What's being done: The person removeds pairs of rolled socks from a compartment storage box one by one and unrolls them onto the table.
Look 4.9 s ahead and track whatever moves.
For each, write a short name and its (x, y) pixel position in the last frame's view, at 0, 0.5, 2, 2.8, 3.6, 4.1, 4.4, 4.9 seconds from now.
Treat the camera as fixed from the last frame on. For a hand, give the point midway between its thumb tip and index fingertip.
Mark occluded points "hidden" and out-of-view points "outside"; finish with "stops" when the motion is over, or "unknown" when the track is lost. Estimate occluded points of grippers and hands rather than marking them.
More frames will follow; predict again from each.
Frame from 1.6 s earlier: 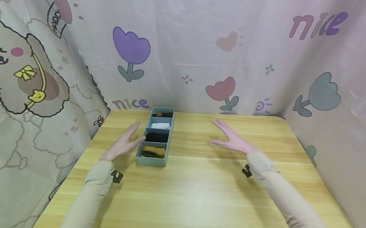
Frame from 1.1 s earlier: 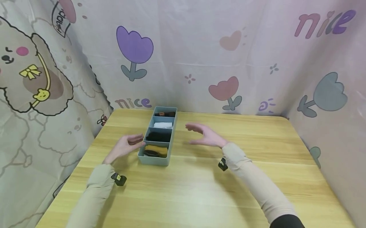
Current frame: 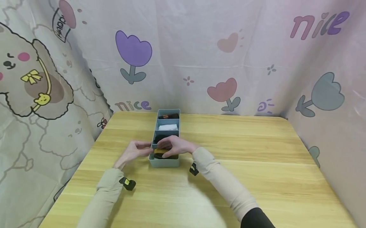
mustard sock with striped cuff: (163, 153) (163, 153) (166, 148) (197, 148) (201, 148) (203, 148) (202, 151) (202, 152)
left hand: (147, 148) (148, 149) (145, 147) (142, 143) (192, 151) (192, 153) stops
right hand: (155, 153) (154, 156) (161, 147) (195, 147) (199, 148) stops

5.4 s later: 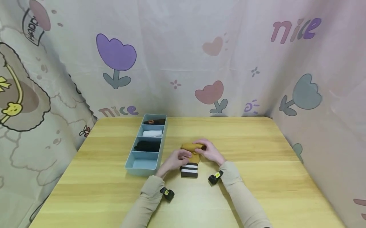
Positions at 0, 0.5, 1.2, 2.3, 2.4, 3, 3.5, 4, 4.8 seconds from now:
right hand: (190, 148) (190, 143) (189, 143) (190, 137) (189, 138) (188, 137) (189, 135) (188, 134) (188, 129)

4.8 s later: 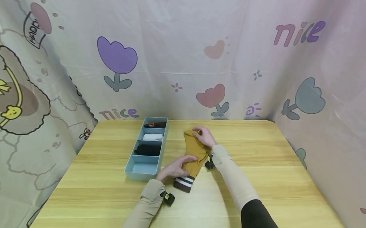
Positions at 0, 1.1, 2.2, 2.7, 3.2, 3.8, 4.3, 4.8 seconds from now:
left hand: (190, 168) (189, 168) (181, 162) (183, 151) (187, 154) (186, 150) (183, 145) (178, 142)
right hand: (189, 132) (189, 133) (208, 140) (214, 144) (216, 151) (217, 151) (212, 157) (207, 159)

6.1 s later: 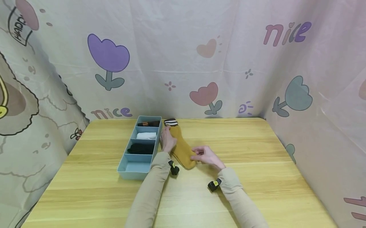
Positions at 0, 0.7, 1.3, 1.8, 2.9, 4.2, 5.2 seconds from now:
mustard sock with striped cuff: (181, 146) (184, 144) (196, 137) (197, 141) stops
left hand: (168, 134) (169, 129) (183, 124) (183, 132) (189, 138) stops
right hand: (188, 156) (192, 150) (208, 145) (212, 148) (206, 154) (206, 149) (207, 145)

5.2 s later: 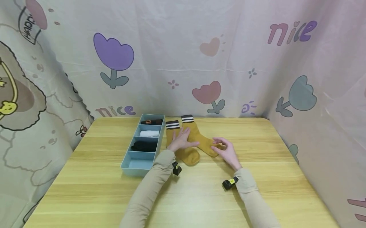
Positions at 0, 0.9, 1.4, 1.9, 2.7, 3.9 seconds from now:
left hand: (190, 136) (182, 136) (158, 139) (132, 141) (126, 151) (127, 158)
right hand: (210, 144) (207, 142) (203, 143) (191, 145) (172, 145) (138, 147)

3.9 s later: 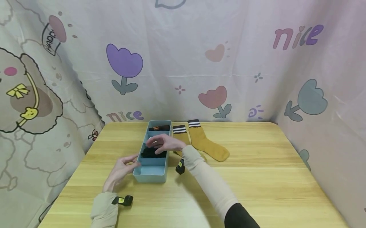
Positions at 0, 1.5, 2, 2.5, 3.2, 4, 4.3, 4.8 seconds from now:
rolled black socks: (153, 153) (153, 153) (152, 151) (162, 151) (211, 159) (230, 169) (233, 170) (239, 168)
left hand: (135, 160) (134, 160) (134, 160) (132, 161) (131, 160) (213, 173) (224, 170) (231, 168)
right hand: (146, 149) (143, 159) (143, 153) (156, 149) (207, 157) (226, 167) (230, 168) (238, 164)

